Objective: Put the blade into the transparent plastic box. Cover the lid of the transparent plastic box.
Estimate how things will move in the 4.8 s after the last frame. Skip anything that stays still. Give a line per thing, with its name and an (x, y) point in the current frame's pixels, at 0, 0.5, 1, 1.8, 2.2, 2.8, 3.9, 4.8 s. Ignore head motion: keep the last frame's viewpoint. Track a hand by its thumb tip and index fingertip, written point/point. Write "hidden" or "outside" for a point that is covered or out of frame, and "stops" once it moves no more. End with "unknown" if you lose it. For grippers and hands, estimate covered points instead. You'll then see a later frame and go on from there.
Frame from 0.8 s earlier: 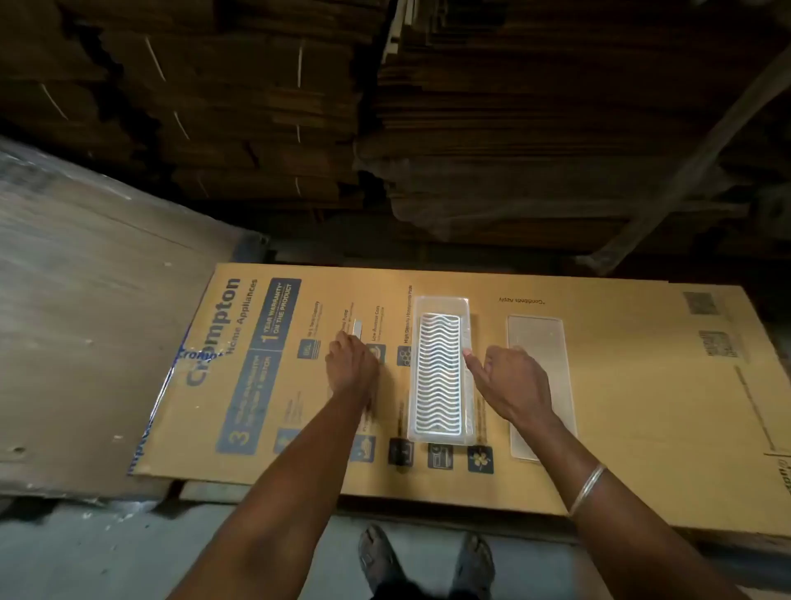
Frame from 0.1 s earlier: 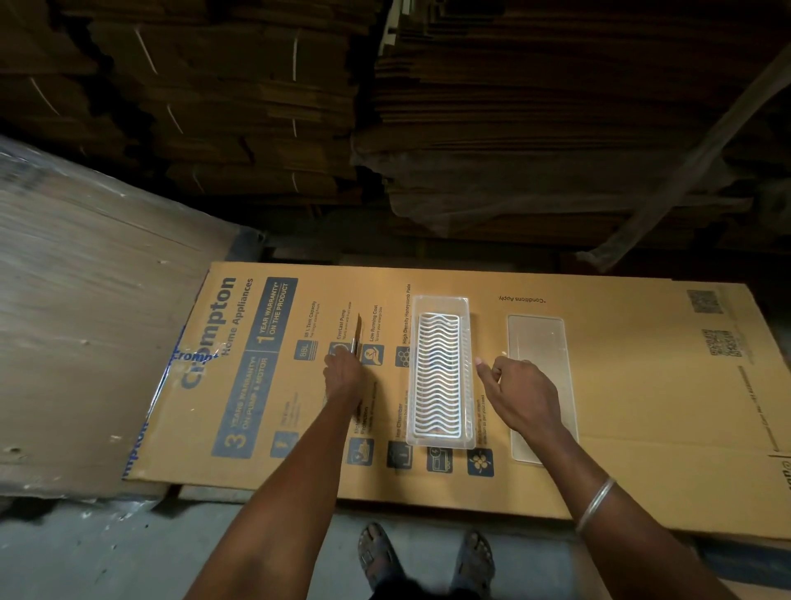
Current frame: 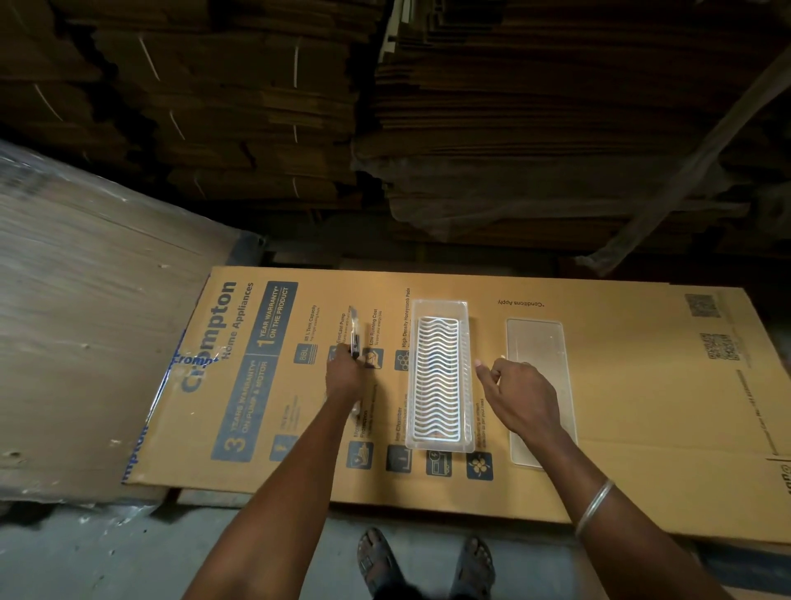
utility knife blade cutter: (355, 353) (382, 332) (391, 352) (441, 375) (439, 371) (438, 380) stops
transparent plastic lid: (541, 392) (541, 392) (541, 392) (541, 392) (541, 392) (541, 391) (443, 372) (439, 376)
left hand: (357, 359)/(354, 358) (381, 337)/(386, 321) (389, 357)/(389, 326) (435, 376)/(433, 366) (430, 374)/(435, 371) (416, 376)/(408, 353) (418, 408)/(417, 368) (422, 445)/(406, 376)
right hand: (480, 361)/(495, 387) (480, 352)/(493, 378) (484, 354)/(494, 377) (519, 367)/(525, 399) (532, 374)/(538, 408) (502, 409)/(551, 380) (468, 377)/(475, 353) (463, 379)/(458, 307)

